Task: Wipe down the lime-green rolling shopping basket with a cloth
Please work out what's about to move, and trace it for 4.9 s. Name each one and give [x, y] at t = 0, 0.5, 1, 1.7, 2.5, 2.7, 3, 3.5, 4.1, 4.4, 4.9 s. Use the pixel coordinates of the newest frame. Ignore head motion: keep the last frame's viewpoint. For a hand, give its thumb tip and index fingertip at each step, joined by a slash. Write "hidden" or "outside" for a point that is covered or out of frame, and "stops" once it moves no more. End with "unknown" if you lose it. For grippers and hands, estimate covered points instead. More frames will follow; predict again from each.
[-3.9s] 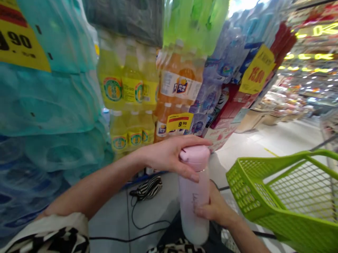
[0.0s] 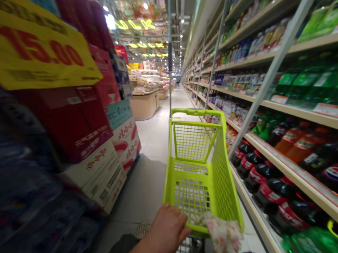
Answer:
lime-green rolling shopping basket: [198, 176] [193, 172] [188, 169] [194, 183] [185, 182] [186, 176] [191, 167] [196, 168] [198, 174] [199, 176] [201, 172]
pink-patterned cloth: [223, 233] [223, 233] [223, 233] [193, 194] [192, 208] hidden hidden hidden [200, 206] stops
white wiping cloth: hidden hidden [266, 233] [223, 177] [224, 216] [225, 230] [196, 197] [201, 193] [225, 190] [228, 198] [227, 193]

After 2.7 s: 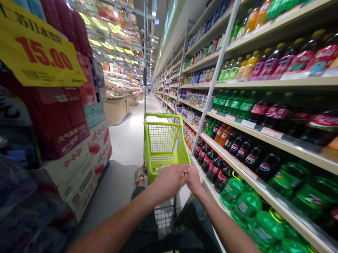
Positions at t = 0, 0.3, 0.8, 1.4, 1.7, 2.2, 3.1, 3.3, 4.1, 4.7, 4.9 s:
lime-green rolling shopping basket: [165, 146] [167, 146] [170, 147] [171, 149] [171, 152] [173, 149] stops
white wiping cloth: [185, 173] [170, 168] [173, 165] [186, 159] [187, 164] [187, 162] [174, 165] [184, 163] [169, 166] [161, 166] [176, 167]
left hand: [180, 183]/[183, 173] [162, 179]/[167, 170] [161, 176]/[167, 168] [160, 178]/[164, 165] [161, 179]/[165, 166] [161, 177]/[165, 166] [159, 174]/[163, 163] [156, 175]/[162, 164] [160, 172]/[163, 161] [162, 170]/[166, 167] [171, 172]/[175, 169]
right hand: [185, 172]/[180, 169] [176, 177]/[172, 168] [177, 169]/[173, 162] [189, 162]/[185, 155] [186, 170]/[183, 162] [187, 169]/[182, 162] [177, 172]/[172, 167] [182, 172]/[178, 166] [171, 175]/[167, 164] [186, 177]/[179, 169] [184, 175]/[180, 170]

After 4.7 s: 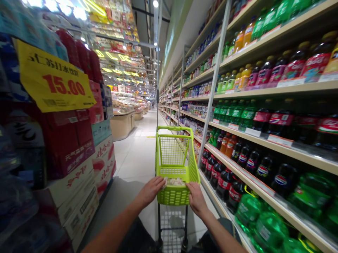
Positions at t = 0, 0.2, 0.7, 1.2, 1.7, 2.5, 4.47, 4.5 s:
lime-green rolling shopping basket: [175, 164] [176, 165] [176, 166] [171, 167] [169, 166] [167, 172] stops
white wiping cloth: [164, 182] [180, 183] [181, 186] [171, 170] [166, 162] [172, 173] [147, 155] [148, 156]
left hand: [165, 187]/[169, 183] [175, 189]/[179, 185] [183, 192]/[182, 192] [174, 175]/[176, 173] [164, 167]/[168, 164] [165, 168]/[165, 170] [151, 160]/[152, 160] [153, 161]/[153, 161]
right hand: [191, 194]/[184, 185] [189, 192]/[185, 187] [199, 187]/[197, 186] [189, 192]/[185, 185] [190, 183]/[188, 179] [191, 183]/[188, 176] stops

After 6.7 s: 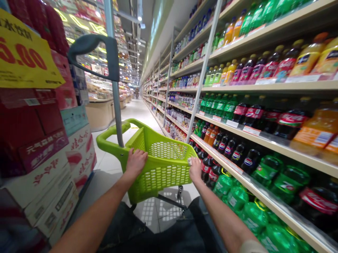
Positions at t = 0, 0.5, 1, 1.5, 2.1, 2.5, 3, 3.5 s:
lime-green rolling shopping basket: [151, 160] [153, 160] [154, 162] [154, 161] [153, 163] [154, 162] [154, 161] [157, 161]
white wiping cloth: [191, 162] [184, 161] [183, 161] [180, 159] [159, 157] [168, 157] [141, 151] [131, 149]
left hand: [147, 155]/[146, 158] [147, 156]/[147, 158] [147, 157]/[148, 158] [148, 159]/[151, 154] [151, 163]/[152, 153] [152, 164]/[153, 153] [121, 156]/[124, 144] [116, 158]/[124, 145]
right hand: [191, 166]/[187, 157] [186, 166]/[182, 157] [182, 166]/[181, 158] [180, 164]/[177, 156] [165, 164]/[160, 155] [171, 164]/[166, 155] [146, 158]/[141, 149] [135, 154]/[128, 150]

